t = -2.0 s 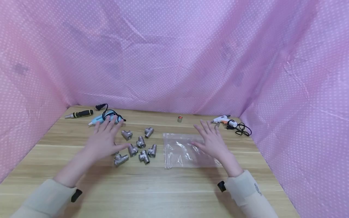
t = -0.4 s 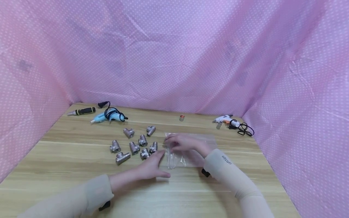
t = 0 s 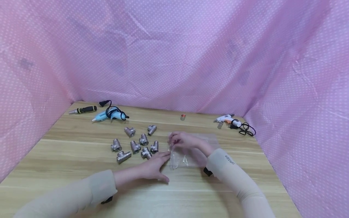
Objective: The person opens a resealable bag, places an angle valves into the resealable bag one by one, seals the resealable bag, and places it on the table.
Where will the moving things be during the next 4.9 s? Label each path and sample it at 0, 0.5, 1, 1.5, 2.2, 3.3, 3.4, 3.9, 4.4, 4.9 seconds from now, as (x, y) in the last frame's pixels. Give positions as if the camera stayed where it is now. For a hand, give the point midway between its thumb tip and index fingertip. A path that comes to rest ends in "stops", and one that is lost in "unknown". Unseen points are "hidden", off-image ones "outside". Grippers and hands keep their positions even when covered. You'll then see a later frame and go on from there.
left hand: (169, 170) (168, 170) (175, 156) (176, 148) (170, 148) (169, 145) (169, 145) (165, 145) (144, 153) (145, 153)
right hand: (171, 149) (180, 147) (187, 146) (180, 146) (184, 142) (183, 140) (184, 140) (182, 139) stops

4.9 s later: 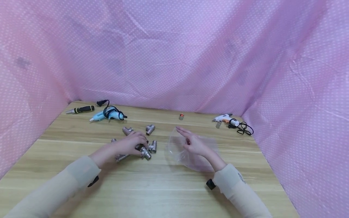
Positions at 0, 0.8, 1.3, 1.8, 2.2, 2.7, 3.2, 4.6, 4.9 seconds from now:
clear resealable plastic bag: (190, 154) (190, 152) (189, 153) (189, 152) (188, 151) (188, 150) (188, 150) (185, 152) (183, 151)
silver angle valve: (145, 153) (165, 137) (171, 145) (185, 155) stops
silver angle valve: (153, 147) (153, 147) (153, 147) (153, 147) (153, 147) (153, 146) (152, 143) (168, 146) (172, 152)
left hand: (143, 153) (162, 138) (170, 145) (165, 137) (155, 140) (152, 146) (151, 144) (168, 144) (160, 138)
right hand: (179, 137) (177, 133) (175, 134) (180, 132) (181, 132) (181, 133) (181, 133) (172, 135) (168, 136)

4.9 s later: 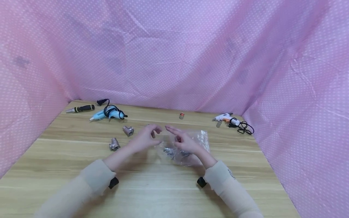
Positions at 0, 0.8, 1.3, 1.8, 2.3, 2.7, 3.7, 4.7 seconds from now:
silver angle valve: (122, 155) (122, 155) (122, 157) (126, 154) (142, 141) (156, 136) (174, 145) hidden
left hand: (160, 137) (125, 149) (118, 160) (121, 157) (139, 144) (154, 139) (168, 139) (132, 144)
right hand: (169, 136) (172, 137) (176, 138) (177, 137) (176, 136) (179, 136) (176, 135) (175, 137)

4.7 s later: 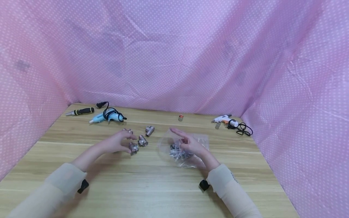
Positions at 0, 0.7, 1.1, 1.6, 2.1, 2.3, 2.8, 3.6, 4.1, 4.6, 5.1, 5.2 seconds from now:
silver angle valve: (134, 148) (133, 150) (136, 146) (151, 141) (166, 147) (169, 148) (170, 155) hidden hidden hidden hidden hidden
silver angle valve: (115, 146) (115, 146) (115, 146) (115, 146) (115, 146) (115, 146) (115, 146) (115, 146) (115, 146) (115, 148) (120, 146) (122, 145)
left hand: (131, 146) (128, 149) (131, 145) (146, 140) (161, 146) (164, 148) (166, 151) (133, 140) (113, 147) (111, 148) (115, 146) (116, 145)

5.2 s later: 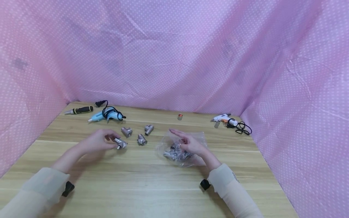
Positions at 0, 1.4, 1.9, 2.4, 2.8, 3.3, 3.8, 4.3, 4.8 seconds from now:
silver angle valve: (121, 144) (168, 147) (171, 147) hidden hidden hidden hidden hidden hidden
left hand: (116, 144) (165, 147) (167, 146) (157, 142) (141, 135) (140, 137) (139, 140) (140, 139) (143, 139)

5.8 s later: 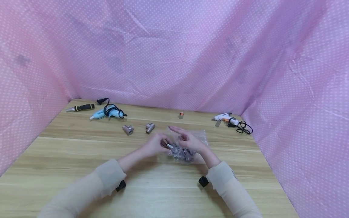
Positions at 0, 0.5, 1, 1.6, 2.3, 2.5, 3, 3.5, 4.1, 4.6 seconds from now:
silver angle valve: (171, 147) (175, 155) (176, 159) hidden hidden hidden hidden hidden hidden hidden
silver angle valve: (128, 130) (128, 130) (128, 130) (128, 130) (128, 130) (128, 129) (128, 131) (130, 131) (138, 128) (153, 133)
left hand: (170, 150) (172, 153) (166, 146) (136, 131) (125, 129) (124, 129) (123, 130) (125, 131) (133, 128) (148, 134)

